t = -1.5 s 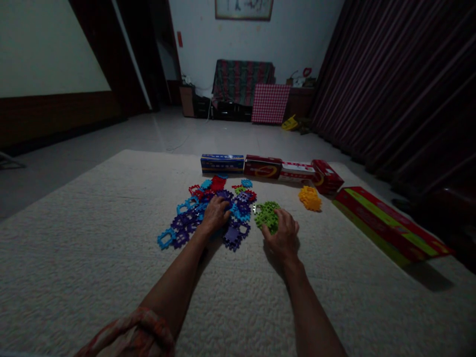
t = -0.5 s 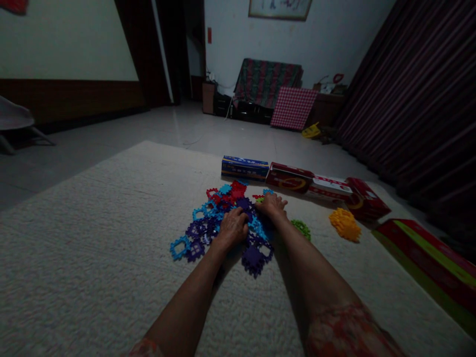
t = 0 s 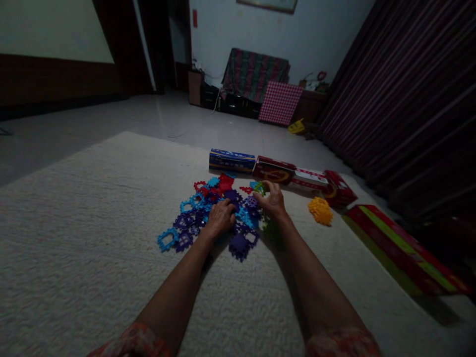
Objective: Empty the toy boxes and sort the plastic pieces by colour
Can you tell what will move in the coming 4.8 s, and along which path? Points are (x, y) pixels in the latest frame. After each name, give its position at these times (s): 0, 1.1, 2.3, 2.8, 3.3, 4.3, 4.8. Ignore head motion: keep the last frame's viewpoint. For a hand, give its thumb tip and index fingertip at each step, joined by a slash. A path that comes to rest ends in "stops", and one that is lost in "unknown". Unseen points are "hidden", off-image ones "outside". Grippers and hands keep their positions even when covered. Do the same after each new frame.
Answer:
bunch of green plastic pieces: (271, 229) (281, 229) (294, 227) (291, 225) (299, 229) (295, 237) (297, 239)
left hand: (233, 214)/(236, 211) (268, 240)/(275, 217) (283, 237)/(285, 214) (281, 236)/(277, 211) (287, 210)/(288, 206) (288, 210)/(290, 209) (281, 206)/(285, 203)
right hand: (255, 193)/(260, 185) (276, 245)/(283, 219) (291, 240)/(299, 218) (289, 238)/(297, 217) (302, 223)/(304, 211) (300, 222)/(296, 214) (297, 222)/(294, 221)

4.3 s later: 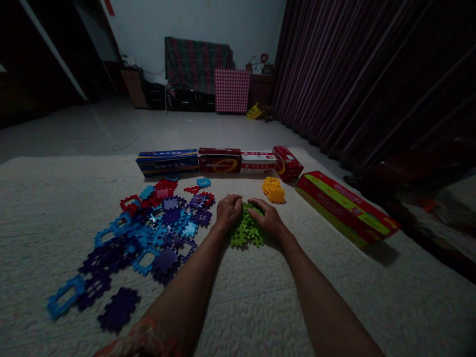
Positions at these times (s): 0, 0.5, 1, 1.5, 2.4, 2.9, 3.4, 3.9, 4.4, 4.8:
green plastic gear tile: hidden (243, 208) (245, 189) (244, 193) (239, 195) (242, 194) (240, 196) (252, 188) stops
left hand: (238, 199)/(242, 197) (231, 196)/(236, 192) (229, 196)/(232, 188) stops
right hand: (250, 209)/(247, 201) (248, 209)/(246, 209) (250, 187)/(251, 187) (249, 188)/(245, 189) (248, 197)/(241, 196) (250, 200)/(241, 188) (251, 199)/(241, 196) (258, 192)/(250, 184) (249, 198)/(243, 193) (245, 214)/(241, 206)

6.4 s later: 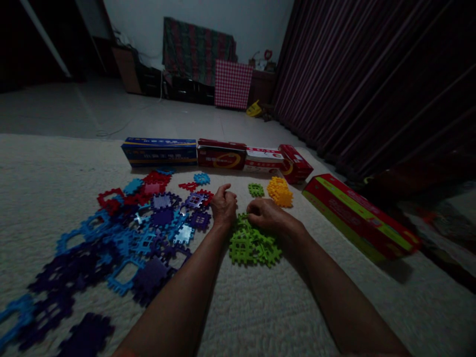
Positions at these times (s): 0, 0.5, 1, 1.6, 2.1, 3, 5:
green plastic frame tile: (244, 219) (253, 209) (254, 206) (256, 203) (257, 187) (257, 189) hidden
right hand: (253, 216)/(249, 217) (263, 204)/(259, 202) unknown

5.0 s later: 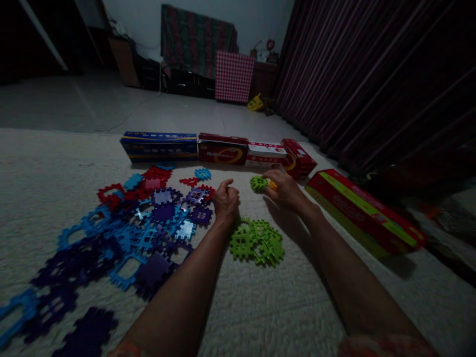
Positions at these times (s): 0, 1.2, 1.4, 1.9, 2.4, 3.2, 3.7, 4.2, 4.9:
green plastic gear tile: hidden hidden (242, 230) (263, 210) (261, 211) (262, 207) (263, 205) (262, 209) (263, 197)

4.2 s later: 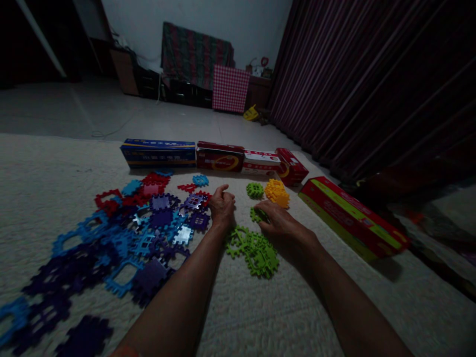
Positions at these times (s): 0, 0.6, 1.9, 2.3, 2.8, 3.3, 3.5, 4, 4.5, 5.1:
green plastic gear tile: (258, 214) (259, 203) (254, 188) (256, 189) (256, 189) (256, 189) (256, 189) (256, 189) (256, 189) hidden
green plastic lattice tile: hidden hidden (237, 240) (237, 240) (234, 240) (247, 224) (253, 217) (252, 220) (251, 219) (256, 190)
right hand: (264, 223)/(253, 212) (261, 211)/(254, 194) (261, 192)/(253, 175) (251, 242)/(241, 220) (238, 258)/(232, 239) (255, 235)/(249, 230) (259, 227)/(254, 223) (257, 228)/(249, 215) (255, 224)/(248, 215) (261, 202)/(254, 187)

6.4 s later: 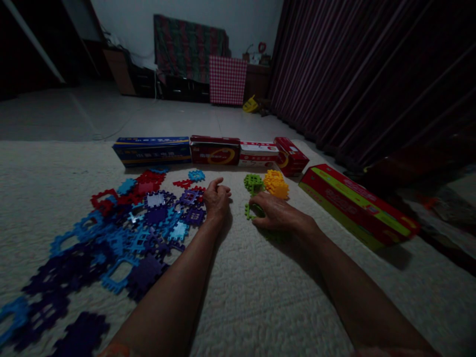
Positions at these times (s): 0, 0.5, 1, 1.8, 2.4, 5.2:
bunch of green plastic pieces: (274, 228) (274, 228) (274, 228) (274, 226) (246, 237) (249, 244)
green plastic frame tile: (252, 210) (259, 198) (258, 195) stops
green plastic frame tile: hidden hidden hidden hidden (246, 226) (257, 214)
right hand: (256, 220)/(249, 209) (257, 200)/(251, 182) (262, 199)/(255, 183) (271, 213)/(270, 207) (245, 234)/(243, 225) (265, 220)/(258, 207)

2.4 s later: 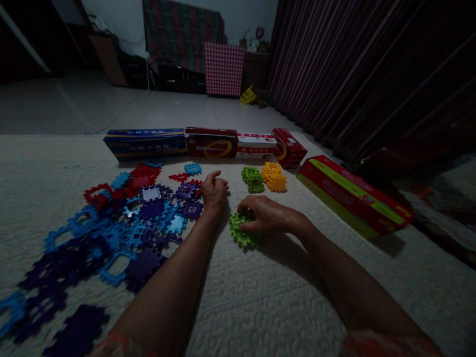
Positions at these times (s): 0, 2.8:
green plastic frame tile: (243, 218) (255, 206)
right hand: (242, 226)/(241, 217) (262, 212)/(256, 200)

